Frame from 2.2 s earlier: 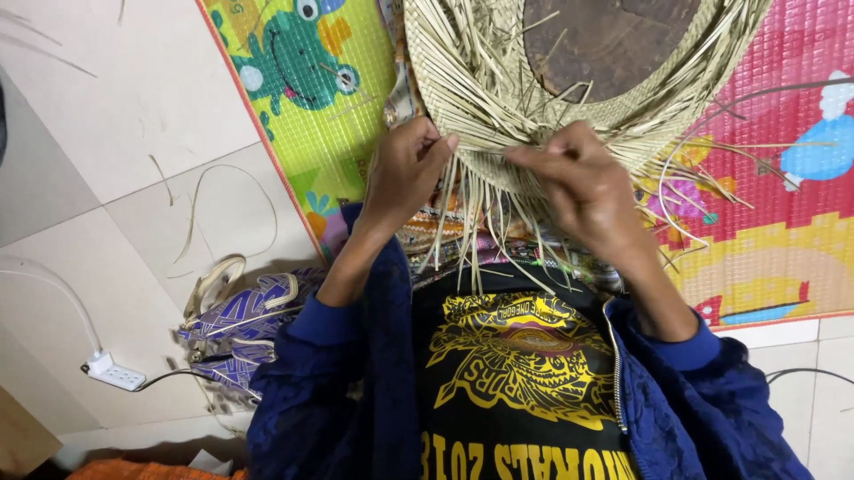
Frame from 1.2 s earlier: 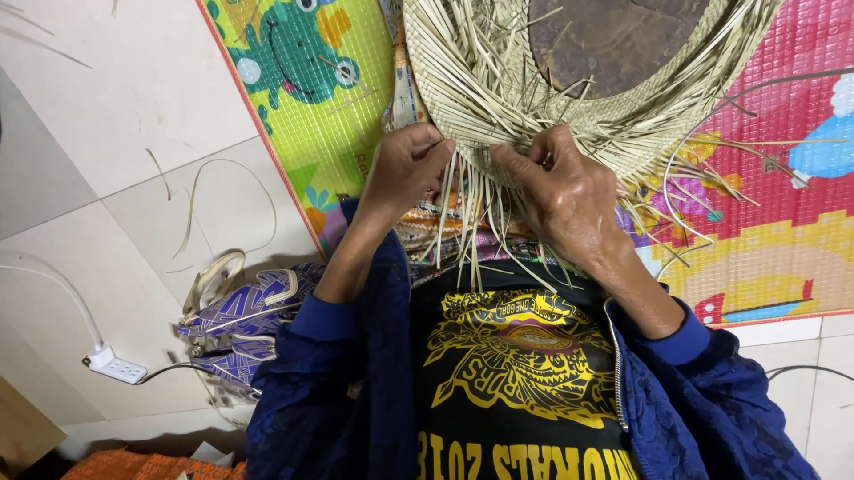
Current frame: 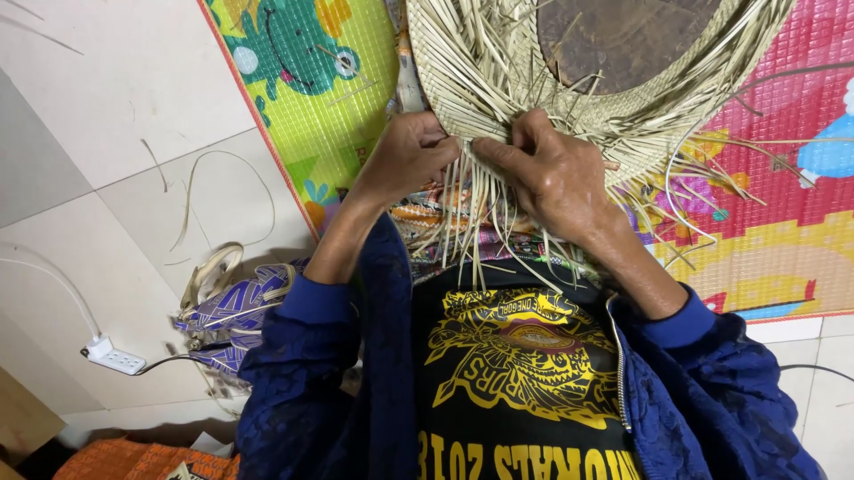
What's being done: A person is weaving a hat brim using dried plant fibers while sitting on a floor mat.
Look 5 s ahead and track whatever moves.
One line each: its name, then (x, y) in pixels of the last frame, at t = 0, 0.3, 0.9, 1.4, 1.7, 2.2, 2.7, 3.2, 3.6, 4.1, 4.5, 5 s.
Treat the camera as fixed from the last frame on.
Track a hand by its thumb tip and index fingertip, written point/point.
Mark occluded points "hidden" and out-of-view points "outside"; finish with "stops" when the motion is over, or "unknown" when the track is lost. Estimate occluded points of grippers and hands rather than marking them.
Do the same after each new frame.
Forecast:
woven straw hat: (595, 64) (601, 64) (598, 55) (605, 49) (614, 38) (617, 22) (618, 27) (612, 33) (607, 42) (604, 48) stops
left hand: (459, 142)/(445, 153) (461, 146)/(453, 156) (451, 143)/(452, 155) (458, 147)/(453, 158) (473, 151)/(473, 157) (462, 159)/(470, 166) (428, 168)/(432, 130) (450, 143)/(460, 137) (446, 170)/(449, 164) (443, 156)/(444, 150) (445, 151)/(453, 141) (446, 152)/(450, 142)
right hand: (494, 153)/(483, 148) (512, 141)/(482, 147) (513, 139)/(472, 144) (510, 140)/(482, 147) (515, 147)/(503, 141) (504, 139)/(497, 134) (499, 142)/(493, 130) (498, 136)/(487, 130) (499, 140)/(489, 137) stops

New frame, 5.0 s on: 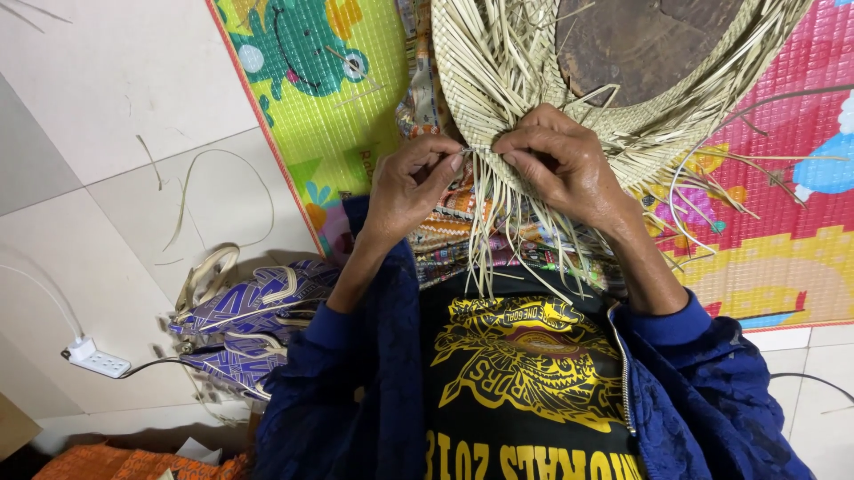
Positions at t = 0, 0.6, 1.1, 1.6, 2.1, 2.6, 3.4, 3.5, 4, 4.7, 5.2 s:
left hand: (457, 159)/(462, 150) (457, 156)/(461, 153) (461, 145)/(459, 153) (478, 148)/(470, 152) (477, 150)/(466, 163) (478, 140)/(462, 156) (467, 150)/(458, 140) (468, 150)/(459, 138) (479, 150)/(467, 140) (482, 149)/(462, 145) (466, 146)/(462, 145)
right hand: (509, 155)/(497, 150) (506, 158)/(496, 152) (510, 155)/(497, 147) (533, 160)/(504, 149) (556, 168)/(500, 147) (656, 170)/(636, 143) (531, 159)/(506, 160) (530, 163)/(506, 162) (527, 148)/(503, 160) (527, 159)/(501, 161) (521, 169)/(492, 169)

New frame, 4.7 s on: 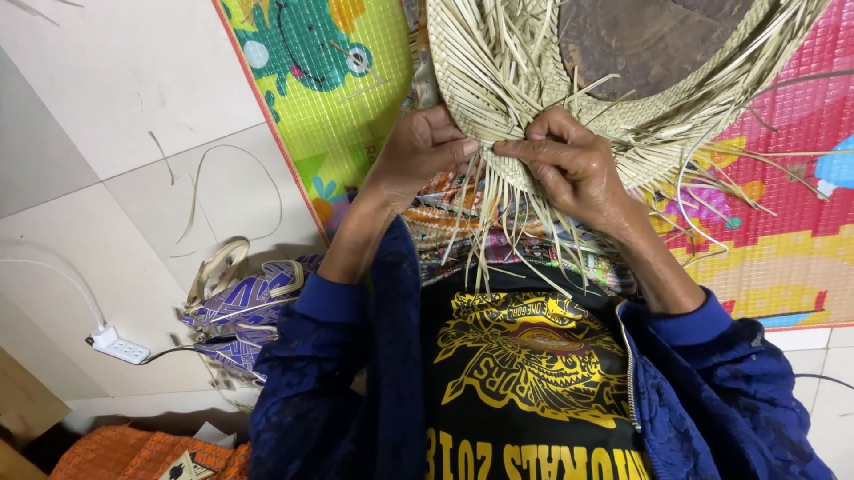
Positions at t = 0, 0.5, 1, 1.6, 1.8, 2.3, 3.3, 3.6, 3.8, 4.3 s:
woven straw hat: (621, 68) (621, 67) (627, 66) (636, 55) (634, 57) (670, 30) outside outside outside outside
left hand: (482, 142)/(462, 139) (466, 140)/(462, 138) (472, 147)/(469, 140) (474, 166)/(470, 140) (449, 160)/(449, 128) (530, 87)/(532, 60) (433, 133)/(444, 127) (397, 172)/(402, 159) (429, 158)/(433, 149) (441, 134)/(444, 123)
right hand: (529, 152)/(501, 155) (522, 162)/(492, 163) (519, 154)/(495, 162) (513, 152)/(501, 153) (511, 150)/(504, 147) (549, 138)/(541, 130) (503, 122)/(490, 111) (502, 123)/(490, 112) (498, 127)/(484, 119) (492, 138)/(481, 128)

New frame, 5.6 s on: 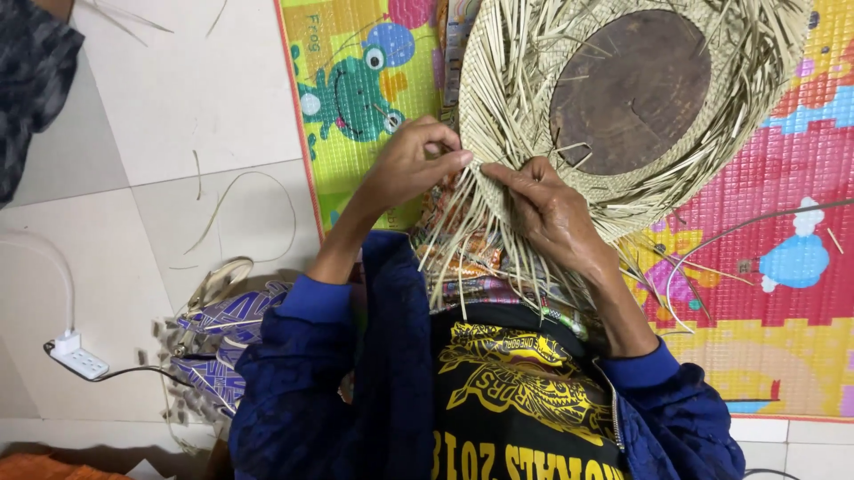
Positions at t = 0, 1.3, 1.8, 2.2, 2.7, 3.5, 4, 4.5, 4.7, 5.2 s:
woven straw hat: (631, 99) (638, 111) (630, 117) (627, 120) (627, 105) (626, 114) stops
left hand: (466, 160)/(464, 154) (475, 153)/(470, 158) (468, 172)/(465, 177) (469, 172)/(466, 178) (467, 175)/(463, 182) (462, 178)/(468, 183) stops
right hand: (515, 192)/(486, 168) (606, 196)/(603, 180) (526, 193)/(496, 180) (513, 195)/(484, 184) (519, 189)/(484, 179) (513, 189)/(485, 177) (521, 190)/(485, 173) (514, 186)/(479, 180) (513, 188)/(479, 175) (501, 186)/(479, 180)

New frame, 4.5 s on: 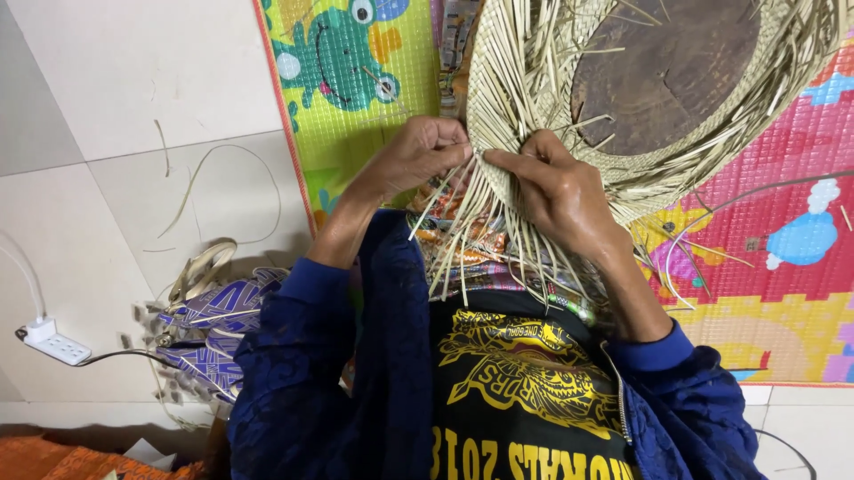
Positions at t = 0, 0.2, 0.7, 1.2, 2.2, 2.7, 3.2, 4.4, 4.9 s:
woven straw hat: (657, 89) (661, 90) (658, 91) (664, 94) (658, 85) (657, 87) (661, 86) (666, 101) (663, 108)
left hand: (472, 156)/(471, 162) (472, 159)/(472, 164) (467, 161)/(471, 166) (451, 178)/(453, 191) (468, 162)/(474, 153) (465, 154)/(466, 147) (470, 154)/(468, 146) (491, 146)/(481, 154) (488, 135)/(478, 150)
right hand: (529, 171)/(490, 163) (527, 172)/(489, 158) (513, 168)/(489, 161) (509, 166)/(493, 162) (509, 164)/(500, 154) (505, 167)/(498, 156) (508, 165)/(502, 157) (529, 183)/(508, 158) (608, 218)/(569, 193)

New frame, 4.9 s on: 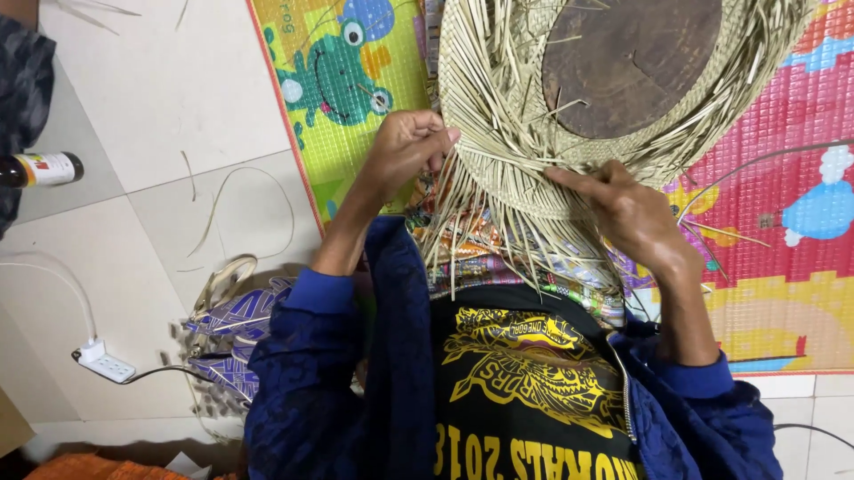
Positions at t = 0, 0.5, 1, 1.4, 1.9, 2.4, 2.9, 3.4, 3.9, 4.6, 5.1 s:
left hand: (455, 134)/(449, 149) (458, 139)/(456, 145) (461, 150)/(454, 142) (461, 155)/(454, 148) (454, 158)/(450, 148) (454, 164)/(451, 155) (454, 165)/(448, 158) (447, 191)/(452, 162) (442, 160)/(448, 153) (447, 178)/(450, 173) (448, 160)/(451, 154)
right hand: (590, 200)/(547, 180) (553, 178)/(535, 161) (510, 173)/(482, 162) (515, 169)/(473, 167) (503, 166)/(476, 165) (490, 175)/(466, 169) (498, 174)/(473, 170) (492, 175)/(486, 171) (486, 170)/(479, 160) stops

